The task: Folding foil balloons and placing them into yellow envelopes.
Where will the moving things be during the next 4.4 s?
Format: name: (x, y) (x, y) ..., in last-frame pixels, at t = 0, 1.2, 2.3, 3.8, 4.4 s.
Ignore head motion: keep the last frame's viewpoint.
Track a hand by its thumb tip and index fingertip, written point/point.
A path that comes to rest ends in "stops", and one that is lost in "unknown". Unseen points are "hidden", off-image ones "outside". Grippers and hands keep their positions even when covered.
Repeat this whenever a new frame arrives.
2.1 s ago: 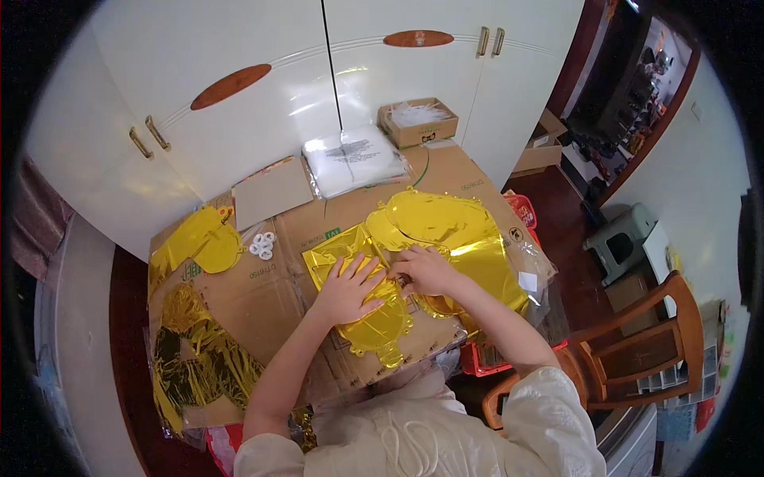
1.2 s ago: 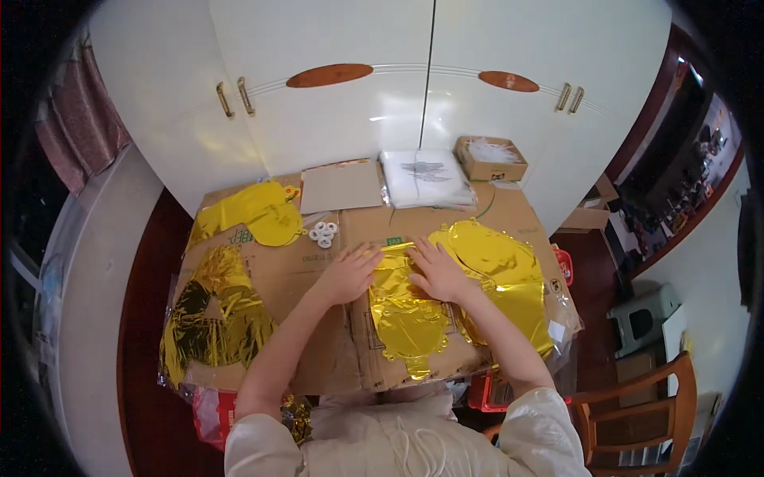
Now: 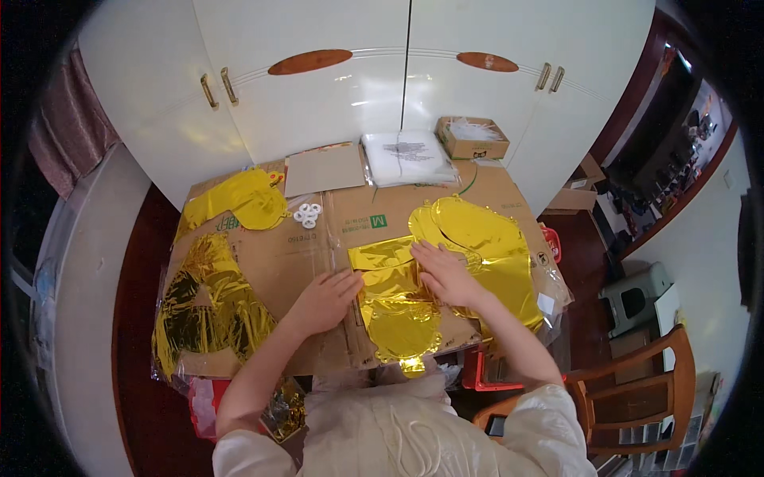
gold foil balloon: (394, 301) (391, 274) stops
left hand: (350, 303)/(360, 280) (368, 307)/(367, 299) (367, 302)/(358, 302) (363, 288)/(350, 292) (363, 291)/(355, 290)
right hand: (422, 278)/(412, 253) (446, 304)/(433, 288) (431, 292)/(434, 290) (428, 284)/(438, 285) (429, 285)/(439, 280)

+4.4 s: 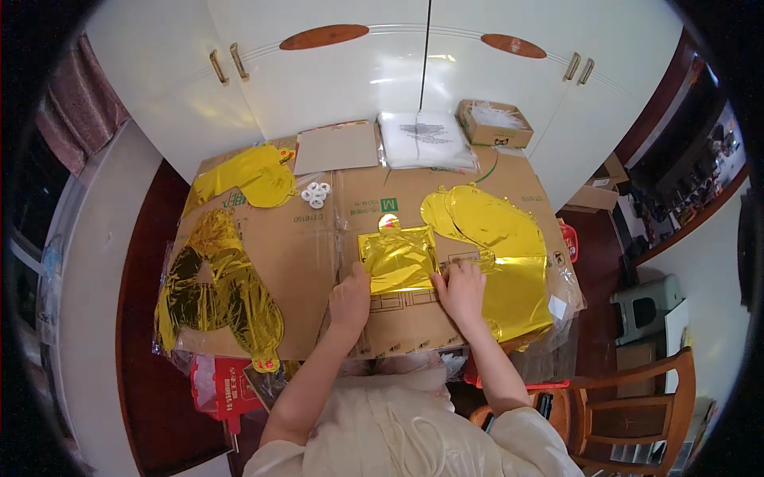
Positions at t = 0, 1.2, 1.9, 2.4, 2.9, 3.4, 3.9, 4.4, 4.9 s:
left hand: (366, 277)/(358, 276) (430, 336)/(419, 290) (429, 336)/(420, 290) (418, 326)/(409, 289) (373, 277)/(366, 278) (369, 270)/(366, 271) (369, 284)/(360, 280) (366, 287)/(359, 284) (432, 315)/(403, 263)
right hand: (435, 276)/(447, 271) (439, 275)/(444, 270) (430, 295)/(430, 275) (426, 275)/(426, 271) (427, 275)/(425, 268) (419, 283)/(415, 274) (405, 289)/(402, 273) (404, 289)/(399, 272) (414, 292)/(408, 280)

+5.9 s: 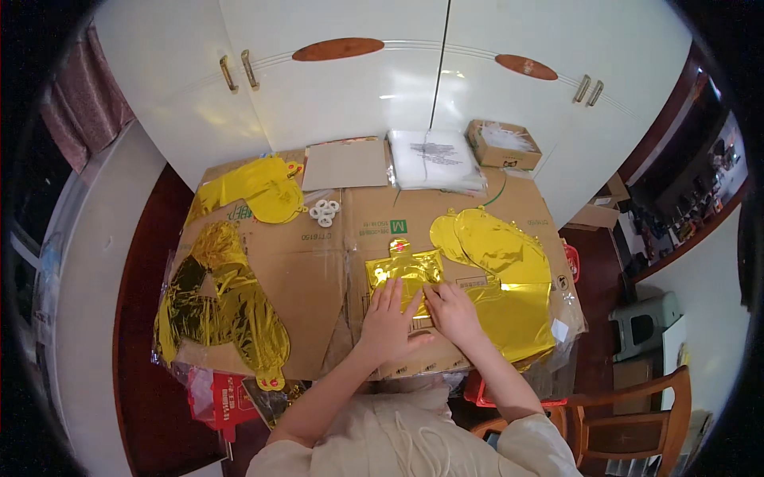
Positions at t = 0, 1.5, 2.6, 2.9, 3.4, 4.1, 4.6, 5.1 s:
right hand: (427, 303)/(425, 287) (408, 287)/(407, 265) (414, 293)/(417, 280) (416, 284)/(414, 269) (416, 284)/(413, 283) (418, 284)/(410, 270) (417, 286)/(414, 270) (421, 279)/(422, 259)

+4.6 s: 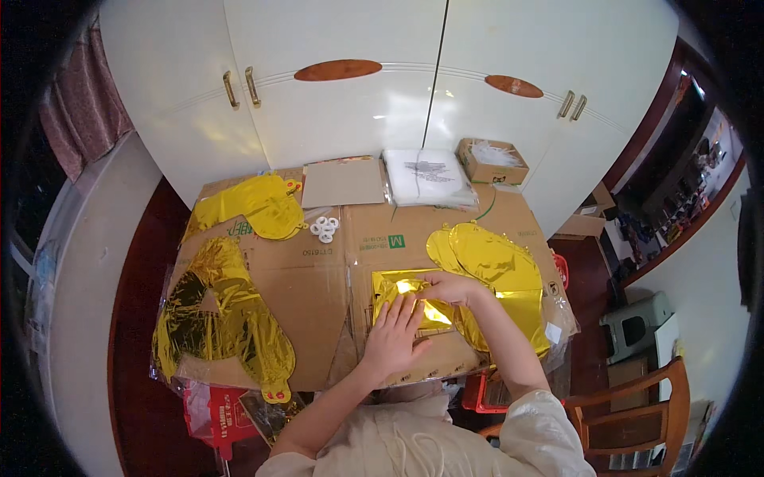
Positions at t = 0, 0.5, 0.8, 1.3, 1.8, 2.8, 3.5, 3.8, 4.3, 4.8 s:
left hand: (430, 342)/(419, 303) (430, 343)/(424, 305) (426, 340)/(419, 301) (390, 339)/(399, 313) (399, 338)/(404, 314) (385, 327)/(388, 319) (385, 323)/(380, 312) (401, 337)/(397, 315) (428, 361)/(430, 323) (431, 363)/(430, 322)
right hand: (416, 297)/(412, 283) (420, 291)/(420, 272) (421, 298)/(418, 277) (436, 336)/(420, 324) (431, 332)/(421, 321) (430, 330)/(427, 324) (426, 321)/(429, 310) (425, 311)/(432, 289) (424, 297)/(429, 279) (428, 296)/(431, 281)

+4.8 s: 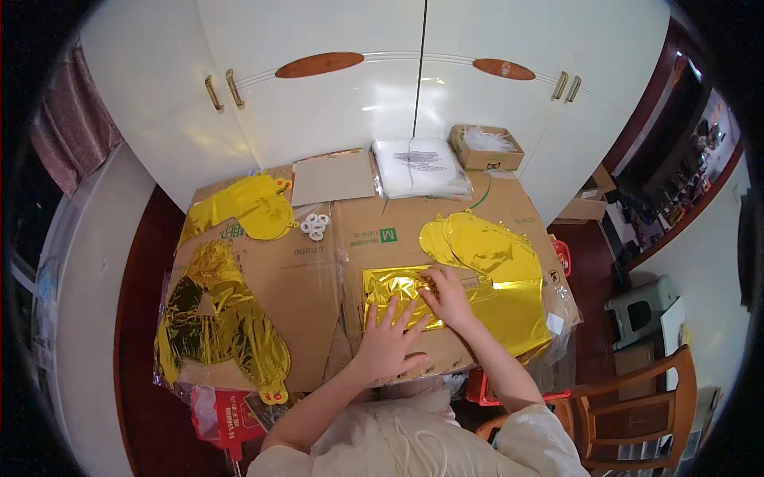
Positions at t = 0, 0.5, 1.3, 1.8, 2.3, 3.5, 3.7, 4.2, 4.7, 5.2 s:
gold foil balloon: (400, 299) (399, 298) (400, 299) (396, 304) (394, 309) stops
left hand: (428, 359)/(426, 317) (427, 359)/(424, 317) (426, 358)/(419, 315) (414, 333)/(413, 304) (420, 342)/(414, 303) (405, 341)/(389, 296) (406, 340)/(392, 296) (360, 307)/(354, 304) stops
right hand: (423, 290)/(425, 274) (435, 325)/(428, 310) (426, 270)/(413, 265) (430, 288)/(421, 283) (421, 295)/(415, 285) (409, 314)/(397, 288) (406, 320)/(397, 289) (404, 319)/(397, 287) (404, 319)/(396, 287) (403, 320)/(390, 298)

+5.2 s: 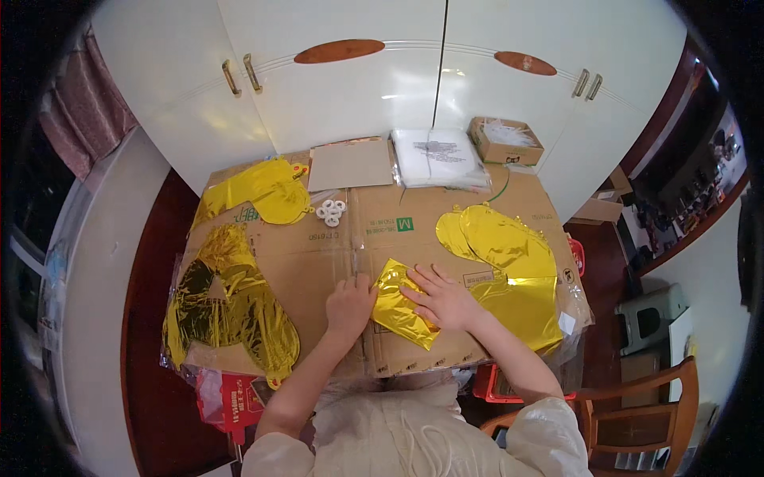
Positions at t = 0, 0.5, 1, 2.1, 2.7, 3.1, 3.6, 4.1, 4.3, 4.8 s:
gold foil balloon: (406, 304) (405, 305) (406, 304) (412, 302) (411, 302) (411, 331) (412, 330) (406, 309) stops
left hand: (374, 290)/(364, 288) (386, 315)/(382, 297) (404, 330)/(385, 292) (414, 341)/(386, 289) (408, 339)/(386, 291) (390, 375)/(383, 331) (380, 342)/(382, 327) (379, 290)/(373, 290) (399, 309)/(385, 286) (427, 342)/(427, 304)
right hand: (416, 311)/(404, 287) (416, 311)/(403, 286) (416, 311)/(404, 287) (446, 344)/(436, 336) (426, 367)/(418, 324) (439, 378)/(419, 354) (441, 334)/(439, 330) (433, 297)/(431, 282) (433, 294)/(431, 286) (443, 291)/(440, 293)

